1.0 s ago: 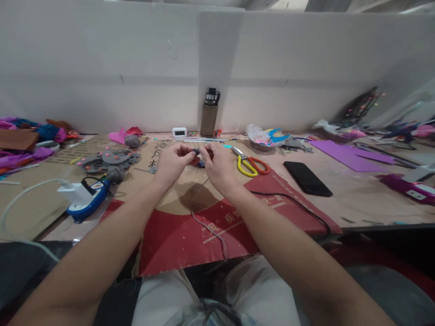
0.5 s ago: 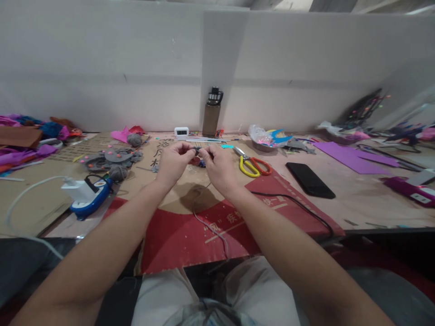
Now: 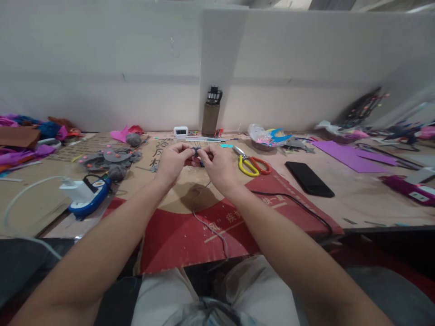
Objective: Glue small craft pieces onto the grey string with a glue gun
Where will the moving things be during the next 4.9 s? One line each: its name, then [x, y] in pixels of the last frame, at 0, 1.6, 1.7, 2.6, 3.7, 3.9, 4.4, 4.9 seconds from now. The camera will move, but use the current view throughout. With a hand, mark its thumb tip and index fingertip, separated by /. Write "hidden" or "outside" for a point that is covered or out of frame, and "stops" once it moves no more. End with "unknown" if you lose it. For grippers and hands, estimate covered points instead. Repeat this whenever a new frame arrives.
small grey craft piece: [196, 151] [203, 156] [203, 156] [203, 155] [199, 158] [200, 159] [197, 159] [194, 153]
left hand: [198, 150]/[194, 152] [179, 141]/[173, 149] unknown
right hand: [200, 151]/[201, 159] [204, 154]/[207, 158] [205, 154]/[208, 159] [206, 155]/[209, 159] [201, 158]/[201, 160] [204, 158]/[204, 161] [202, 162]/[201, 162] [202, 157]/[199, 161]

